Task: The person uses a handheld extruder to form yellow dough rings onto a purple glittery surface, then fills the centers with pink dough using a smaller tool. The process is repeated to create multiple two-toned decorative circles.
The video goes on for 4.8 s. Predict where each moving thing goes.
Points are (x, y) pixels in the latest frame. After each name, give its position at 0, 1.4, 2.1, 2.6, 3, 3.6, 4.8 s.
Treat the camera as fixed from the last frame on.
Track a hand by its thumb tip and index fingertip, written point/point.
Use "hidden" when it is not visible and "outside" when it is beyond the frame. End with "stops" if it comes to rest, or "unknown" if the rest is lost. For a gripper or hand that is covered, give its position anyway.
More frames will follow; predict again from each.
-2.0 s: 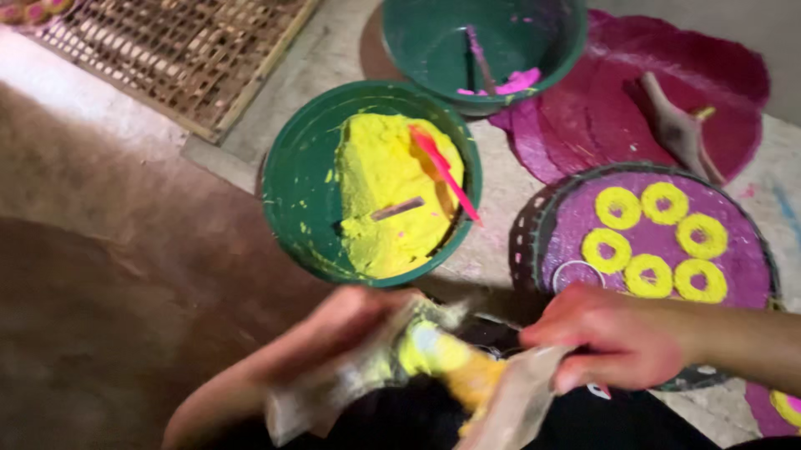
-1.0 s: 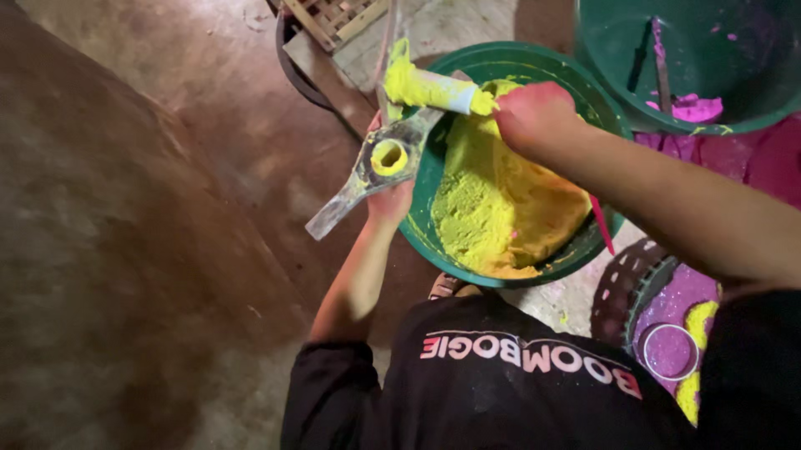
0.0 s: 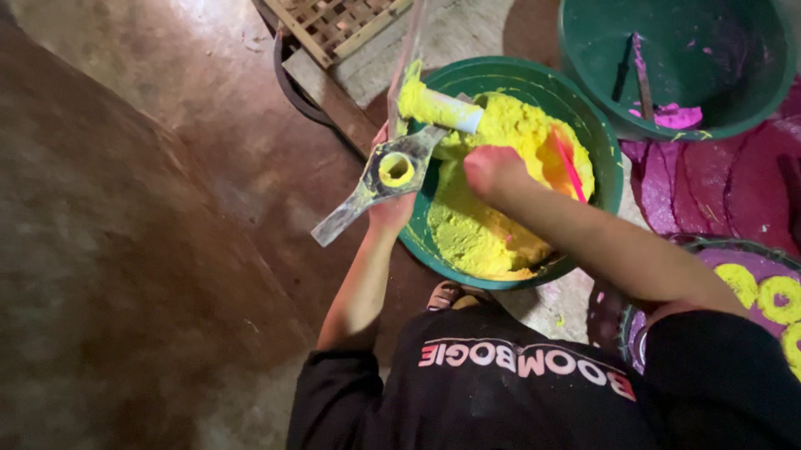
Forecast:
extruder barrel with grey handles (yellow dough): (396, 170) (490, 214) (484, 166) (437, 112) (631, 274) (726, 350) (686, 330)
wooden-handled plunger (yellow dough): (416, 100) (565, 137) (485, 62) (497, 24) outside outside (747, 337)
wooden scraper stick (yellow dough): (453, 153) (524, 206) (550, 189) (495, 217) (475, 175) stops
left hand: (425, 158)/(400, 122) (492, 205)/(489, 159) (492, 169)/(484, 133) (464, 146)/(463, 118) (620, 324)/(644, 299) (690, 365)/(717, 363) (659, 224)/(683, 233)
right hand: (472, 164)/(476, 167) (560, 255)/(549, 234) (567, 214)/(563, 183) (526, 244)/(524, 198) outside (779, 425)/outside (735, 394)/(682, 402)

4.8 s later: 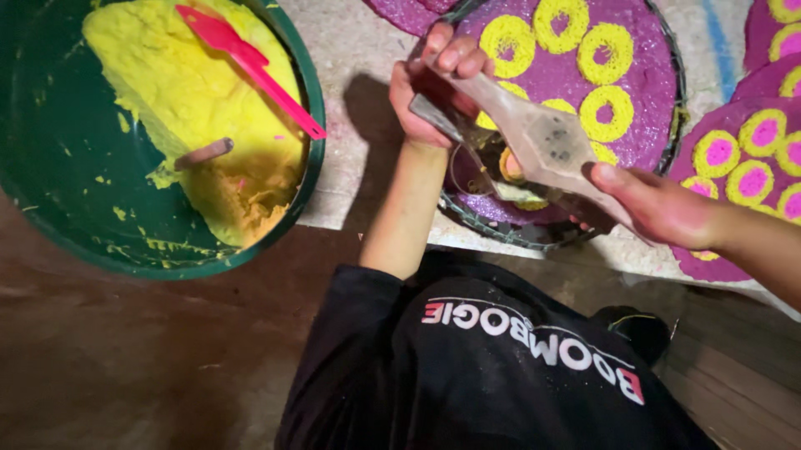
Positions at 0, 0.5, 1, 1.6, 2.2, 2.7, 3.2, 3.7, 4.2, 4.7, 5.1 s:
extruder barrel with grey handles (yellow dough): (501, 169) (490, 170) (478, 146) (609, 144) (645, 71) outside outside stops
wooden-handled plunger (yellow dough): (548, 144) (532, 144) (516, 134) (673, 150) (709, 75) outside outside stops
extruder barrel with wooden handles (pink dough): outside outside outside outside outside outside outside (426, 171) outside outside outside
wooden-handled plunger (pink dough): outside outside outside outside outside outside outside (478, 156) outside outside outside
thin white ring mold: (473, 169) (473, 169) (473, 169) (473, 169) (439, 167) (381, 222) (372, 255) (344, 247) (313, 239) stops
left hand: (397, 68)/(429, 52) (402, 65)/(424, 57) (390, 27)/(415, 34) (490, 133)/(474, 80) (457, 195)/(411, 144) (406, 224)/(351, 182) (408, 239)/(393, 209) (422, 262)/(387, 211) (366, 405)/(379, 364) (99, 376)/(165, 297) (57, 39)/(68, 15)
right hand: (598, 169)/(571, 193) (568, 169)/(562, 206) (551, 166)/(533, 172) (712, 195)/(644, 197) (690, 156)/(648, 128) outside outside (559, 150)/(558, 134) outside/(409, 380) (305, 340)/(296, 291) outside

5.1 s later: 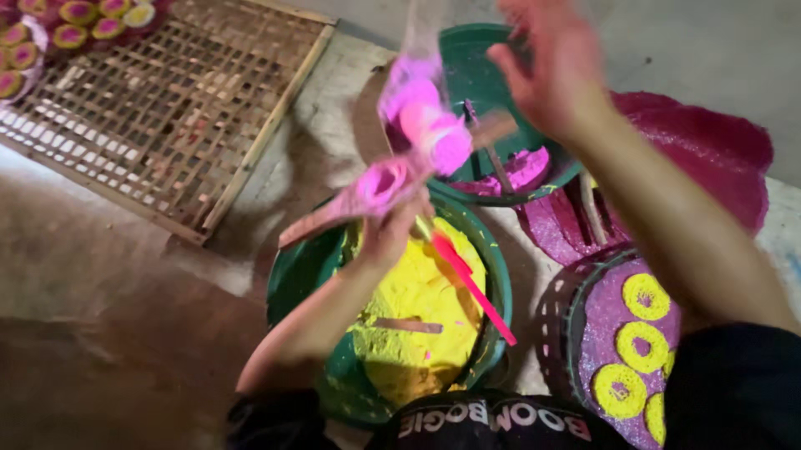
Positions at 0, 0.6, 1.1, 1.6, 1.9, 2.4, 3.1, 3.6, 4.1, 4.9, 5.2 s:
extruder barrel with wooden handles (pink dough): (379, 185) (402, 111) (403, 107) (412, 108) (411, 109) (484, 241) (467, 272) (460, 263) (423, 263) (389, 219) (408, 218)
wooden-handled plunger (pink dough): (416, 94) (422, 55) (419, 56) (430, 55) (433, 59) (561, 179) (534, 210) (510, 194) (487, 188) (403, 156) (410, 147)
wooden scraper stick (pink dough): (491, 153) (512, 105) (529, 140) (514, 161) (524, 169) (627, 190) (617, 296) (626, 266) (589, 253) (471, 274) (473, 242)
left hand: (423, 197)/(426, 186) (432, 106)/(415, 89) (433, 104)/(416, 89) (437, 110)/(417, 90) (438, 110)/(422, 93) (493, 239)/(493, 200) (479, 273)/(474, 231) (482, 282)/(460, 210) (445, 268)/(439, 235) (399, 206)/(367, 174) (414, 212)/(361, 167)
right hand: (501, 64)/(514, 35) (525, 108)/(542, 110) (553, 144)/(553, 149) (529, 179)/(526, 167) (537, 177)/(528, 172) (594, 224)/(578, 204) (534, 305)/(522, 285) (537, 292)/(515, 263) (588, 284)/(566, 270) (495, 298)/(474, 265) (487, 260)/(474, 231)

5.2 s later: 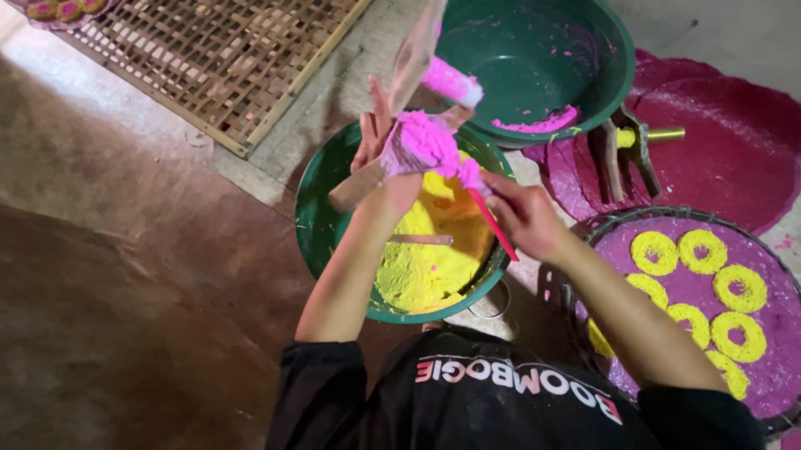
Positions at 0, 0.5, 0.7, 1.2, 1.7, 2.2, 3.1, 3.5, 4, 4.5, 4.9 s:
extruder barrel with wooden handles (pink dough): (416, 144) (389, 148) (496, 210) (570, 320) (665, 281) (612, 305) (642, 277) (627, 274) (675, 255) (661, 238) (676, 298)
wooden-handled plunger (pink dough): (425, 69) (425, 58) (601, 149) (679, 398) (752, 295) (658, 300) (693, 274) (663, 271) (722, 250) (695, 237) (725, 304)
wooden scraper stick (pink dough): (482, 188) (525, 151) (538, 140) (576, 106) stops
left hand: (425, 145)/(377, 91) (415, 177)/(420, 150) (505, 257)/(526, 237) (591, 341)/(608, 313) (656, 302)/(720, 259) (591, 209)/(614, 205) (632, 169)/(647, 173) (614, 175)/(627, 182) (665, 144)/(673, 157) (645, 141)/(658, 153) (670, 196)/(685, 206)
right hand: (492, 201)/(484, 173) (548, 106)/(563, 68) (654, 162)/(581, 107) (684, 403)/(706, 383) outside/(683, 336) (685, 341)/(643, 376) (724, 312)/(673, 331) (684, 307)/(657, 332) (751, 287)/(700, 305) (709, 267)/(685, 293) (752, 345)/(703, 367)

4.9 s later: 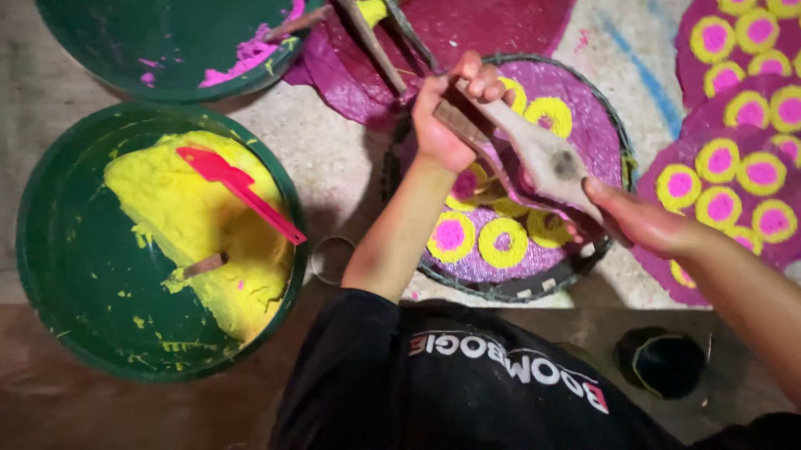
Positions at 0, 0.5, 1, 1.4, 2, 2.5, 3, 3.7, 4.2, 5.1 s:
extruder barrel with wooden handles (pink dough): (511, 181) (529, 177) (527, 201) (516, 208) (575, 200) (572, 192) (577, 161) (565, 119) (553, 110) (519, 94)
wooden-handled plunger (pink dough): (553, 162) (562, 158) (563, 183) (544, 195) (616, 184) (601, 180) (608, 141) (603, 101) (582, 92) (539, 71)
left hand: (445, 78)/(466, 81) (469, 72)/(485, 86) (461, 101)/(478, 109) (459, 112)/(474, 123) (532, 82)/(548, 98) (518, 89)/(533, 109) (538, 39)/(547, 58) outside/(532, 13) outside/(503, 17) outside
right hand: (596, 182)/(569, 220) (587, 183)/(583, 217) (599, 203)/(589, 248) (574, 213)/(574, 248) (652, 207)/(636, 245) (627, 205)/(622, 225) (637, 167)/(629, 191) (633, 132)/(623, 160) (609, 115)/(611, 136) (572, 92)/(571, 96)

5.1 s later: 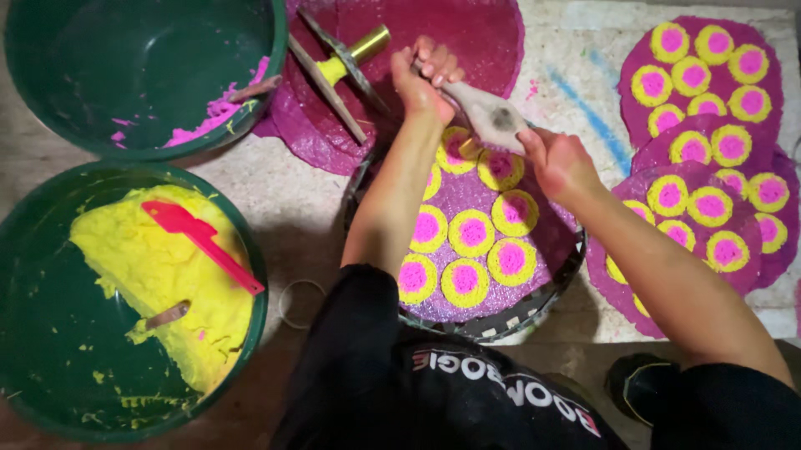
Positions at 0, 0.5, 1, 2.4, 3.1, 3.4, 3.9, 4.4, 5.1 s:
extruder barrel with wooden handles (pink dough): (478, 138) (481, 122) (484, 54) (462, 27) stops
wooden-handled plunger (pink dough): (493, 117) (495, 105) (486, 30) (451, 44) stops
purple mat with dough rings: (469, 225) (469, 225) (469, 225) (493, 274) (479, 280) (503, 287) (707, 198) (745, 132) (694, 156)
plain glittery purple mat: hidden hidden hidden hidden hidden hidden (511, 240) (546, 168) (485, 243)
left hand: (409, 41)/(421, 58) (426, 86)/(446, 109) (398, 182)/(376, 140) (359, 237)/(346, 229) (374, 221)/(346, 200) (375, 213)/(367, 214) (532, 123)/(528, 125) (583, 71)/(579, 72) (398, 262)/(376, 243)
right hand: (522, 134)/(523, 138) (527, 124)/(526, 151) (506, 66)/(529, 61) (526, 205)/(530, 202) (546, 214)/(548, 213) (551, 218)/(549, 218) (754, 146)/(748, 151) outside (562, 276)/(553, 268)

